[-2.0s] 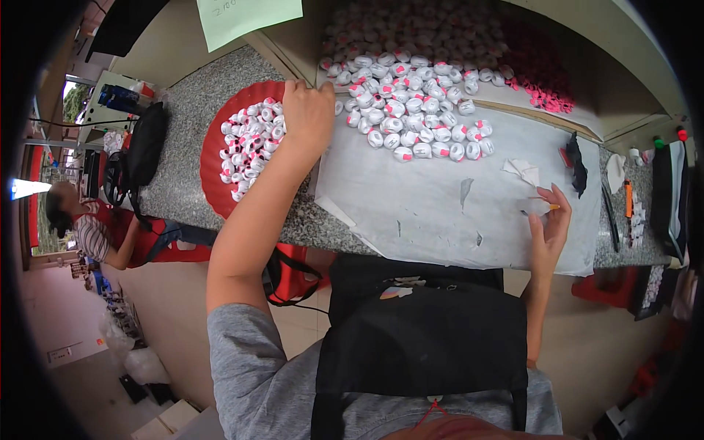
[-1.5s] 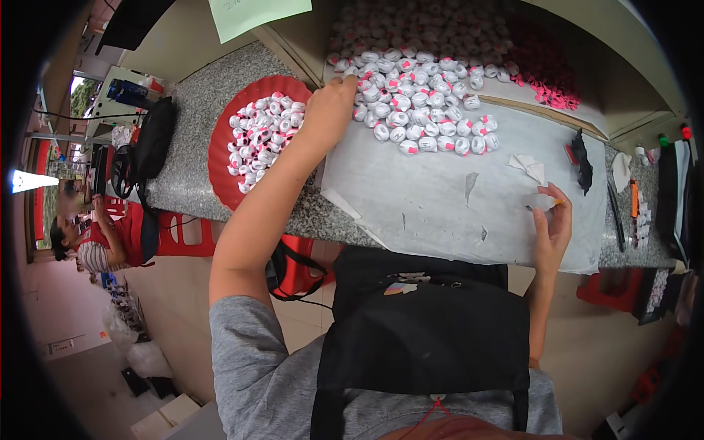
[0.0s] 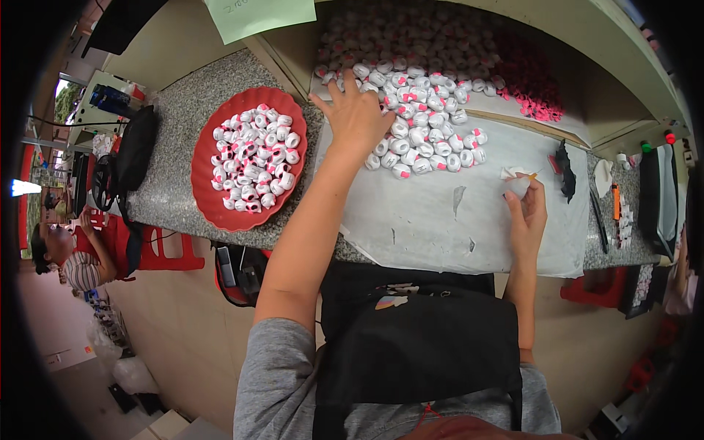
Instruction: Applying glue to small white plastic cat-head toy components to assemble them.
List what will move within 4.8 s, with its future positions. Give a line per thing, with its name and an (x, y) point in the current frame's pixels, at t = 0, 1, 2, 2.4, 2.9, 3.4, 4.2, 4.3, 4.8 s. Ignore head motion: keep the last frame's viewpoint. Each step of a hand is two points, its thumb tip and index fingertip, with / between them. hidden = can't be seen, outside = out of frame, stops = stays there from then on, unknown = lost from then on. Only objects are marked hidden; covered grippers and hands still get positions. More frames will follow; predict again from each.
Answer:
translucent glue bottle with orange needle tip: (517, 186) (524, 186) (545, 196) (536, 226) (511, 249) (505, 253) stops
white cat-head toy with pink bow: hidden hidden (427, 175) (441, 183) (444, 191) (446, 192) (448, 194) (450, 194) (451, 198)
left hand: (387, 113)/(374, 107) (436, 141)/(435, 107) (440, 184)/(443, 166) (439, 198)/(438, 164) (446, 207)/(440, 175) (446, 208)/(443, 174) (448, 210)/(446, 176) (449, 211)/(447, 176) (450, 216)/(452, 184)
right hand: (511, 194)/(520, 176) (518, 193)/(529, 180) (548, 206)/(553, 184) (534, 238)/(551, 214) (480, 263)/(527, 238) (482, 263)/(521, 242) (485, 261)/(522, 243) (484, 261)/(522, 243) (479, 260)/(519, 243)

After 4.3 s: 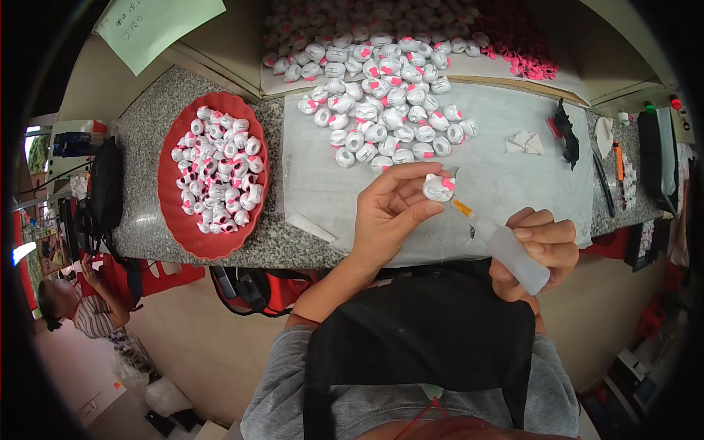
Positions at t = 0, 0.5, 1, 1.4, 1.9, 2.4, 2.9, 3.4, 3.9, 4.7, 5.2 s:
translucent glue bottle with orange needle tip: (513, 255) (509, 254) (516, 252) (544, 100) (500, 52) (522, 188) (515, 204) (501, 196) (487, 213) (496, 213) (496, 208)
white cat-head toy with pink bow: (439, 187) (441, 190) (441, 187) (425, 181) (426, 178) (435, 180) (440, 183) (446, 190) (451, 202) (456, 204) (454, 198)
tiny pink toy sunglasses: hidden hidden hidden hidden hidden (482, 178) (459, 206) (448, 198) (450, 213) (453, 213) (450, 206)
left hand: (440, 208)/(433, 165) (442, 210)/(440, 173) (442, 206)/(442, 171) (428, 201)/(418, 162) (429, 195)/(420, 159) (437, 202)/(429, 164) (437, 199)/(435, 168) (442, 204)/(444, 174) (439, 216)/(447, 188) (446, 219)/(454, 191) unknown
right hand: (487, 273)/(532, 249) (481, 271)/(527, 249) (490, 268)/(534, 244) (535, 111)/(542, 92) (499, 58)/(507, 46) (485, 182)/(483, 163) (473, 206)/(481, 199) (464, 200)/(470, 197) (450, 222)/(451, 182) (458, 220)/(454, 187) (459, 211)/(451, 181)

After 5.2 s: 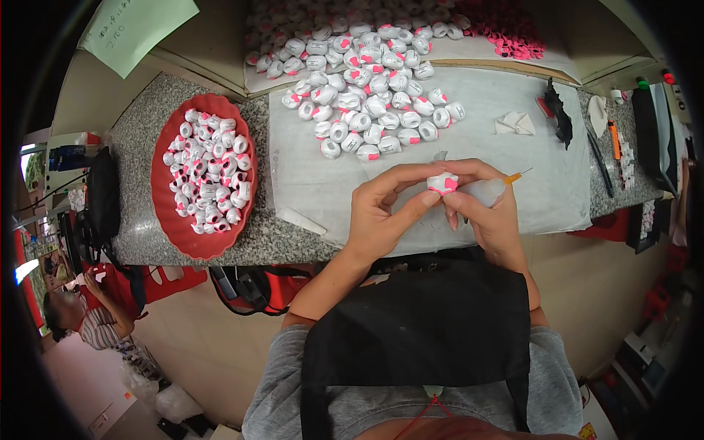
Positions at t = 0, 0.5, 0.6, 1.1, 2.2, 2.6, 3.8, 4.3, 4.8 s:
translucent glue bottle with orange needle tip: (486, 190) (512, 184) (529, 177) (509, 176) (511, 227) (508, 230) (510, 233) (506, 234) (534, 129)
white cat-head toy with pink bow: (442, 183) (362, 179) (235, 179) hidden hidden hidden hidden hidden hidden
white cat-head toy with pink bow: (330, 148) (330, 148) (330, 148) (313, 150) (431, 164) hidden (437, 169) (437, 168) (412, 160)
right hand: (448, 195)/(438, 165) (479, 186)/(474, 143) (493, 176)/(493, 132) (505, 191)/(501, 155) (487, 246)/(527, 220) (483, 247)/(524, 223) (483, 244)/(524, 225) (481, 245)/(522, 227) (521, 139)/(537, 125)

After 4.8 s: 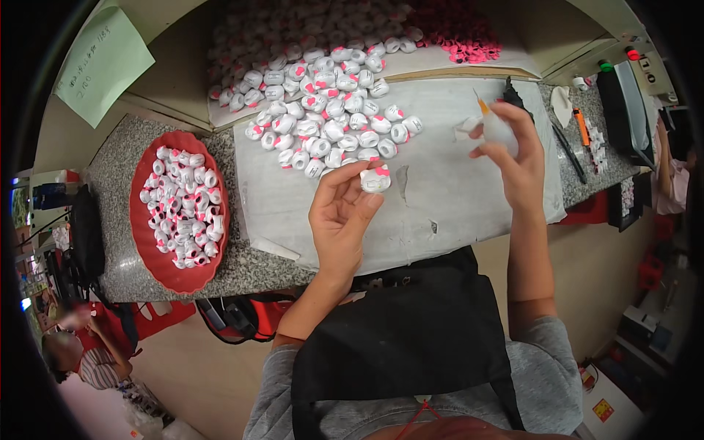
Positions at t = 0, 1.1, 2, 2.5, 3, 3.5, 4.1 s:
translucent glue bottle with orange needle tip: (497, 132) (495, 181) (464, 199) (459, 209) (462, 204) (459, 204) (468, 208)
white cat-head toy with pink bow: (375, 179) (395, 181) (400, 191) (415, 207) (417, 199) (415, 202) (424, 210)
tiny pink toy sunglasses: hidden (442, 186) (398, 200) (414, 216) (415, 209) (411, 212) hidden
left hand: (379, 197)/(362, 164) (396, 200)/(387, 166) (399, 207)/(396, 176) (409, 220)/(408, 193) (410, 215)/(411, 188) (409, 216)/(407, 187) (415, 223)/(417, 199)
right hand: (485, 144)/(499, 128) (453, 186)/(459, 179) (423, 207)/(433, 174) (419, 218)/(417, 188) (424, 214)/(420, 186) (423, 212)/(417, 184) (432, 222)/(428, 196)

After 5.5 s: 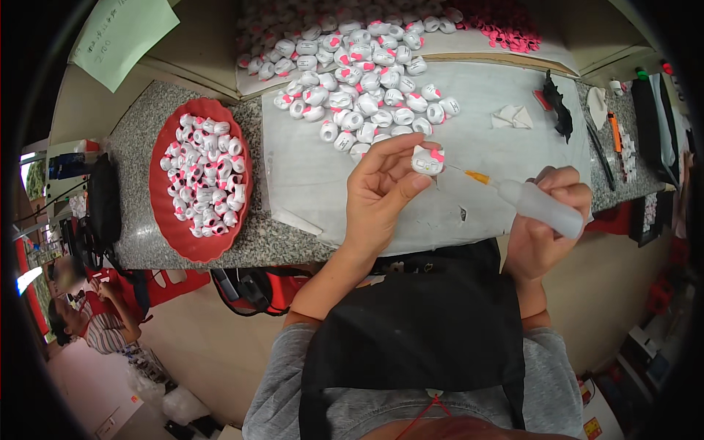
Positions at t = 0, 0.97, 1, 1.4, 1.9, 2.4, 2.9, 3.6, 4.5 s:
translucent glue bottle with orange needle tip: (539, 206) (513, 233) (513, 234) (508, 236) (502, 238) (534, 193) (506, 55) (528, 165) (499, 185)
white cat-head toy with pink bow: (428, 159) (424, 163) (425, 163) (430, 166) (431, 170) (405, 154) (402, 149) (421, 158) (441, 169)
tiny pink toy sunglasses: hidden hidden hidden hidden hidden hidden hidden (490, 156) (447, 187)
right hand: (531, 217)/(560, 191) (481, 245)/(527, 226) (481, 244)/(527, 225) (478, 247)/(525, 226) (473, 249)/(521, 229) (516, 199)/(546, 182) (506, 60)/(504, 45) (490, 164)/(499, 153) (459, 192)/(464, 182)

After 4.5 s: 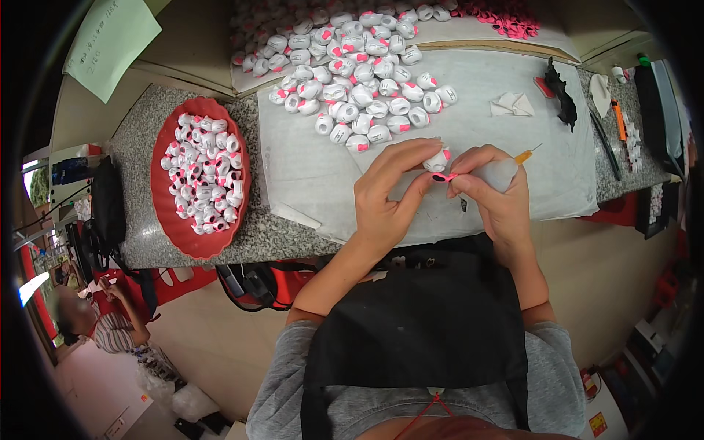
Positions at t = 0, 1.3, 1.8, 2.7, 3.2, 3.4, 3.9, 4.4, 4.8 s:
translucent glue bottle with orange needle tip: (497, 174) (489, 180) (491, 180) (484, 178) (495, 164) (495, 173) (554, 174) (520, 219) (513, 224)
white cat-head toy with pink bow: (437, 158) (446, 175) (448, 174) (438, 171) hidden hidden hidden hidden hidden
white cat-head toy with pink bow: (357, 143) (357, 143) (357, 143) (357, 143) (358, 143) (354, 148) (429, 148) (427, 152) (430, 154)
left hand: (431, 174)/(433, 146) (439, 191)/(442, 160) (438, 189)/(441, 159) (429, 186)/(433, 161) (346, 164)/(343, 140) (356, 160)/(353, 140) (424, 162)/(429, 133) (429, 172)/(418, 130) (431, 175)/(422, 133)
right hand: (456, 181)/(461, 171) (453, 188)/(449, 159) (454, 189)/(451, 161) (447, 186)/(443, 158) (486, 181)/(488, 142) (493, 188)/(486, 153) (549, 188)/(560, 159) (491, 243)/(534, 211) (478, 240)/(527, 215)

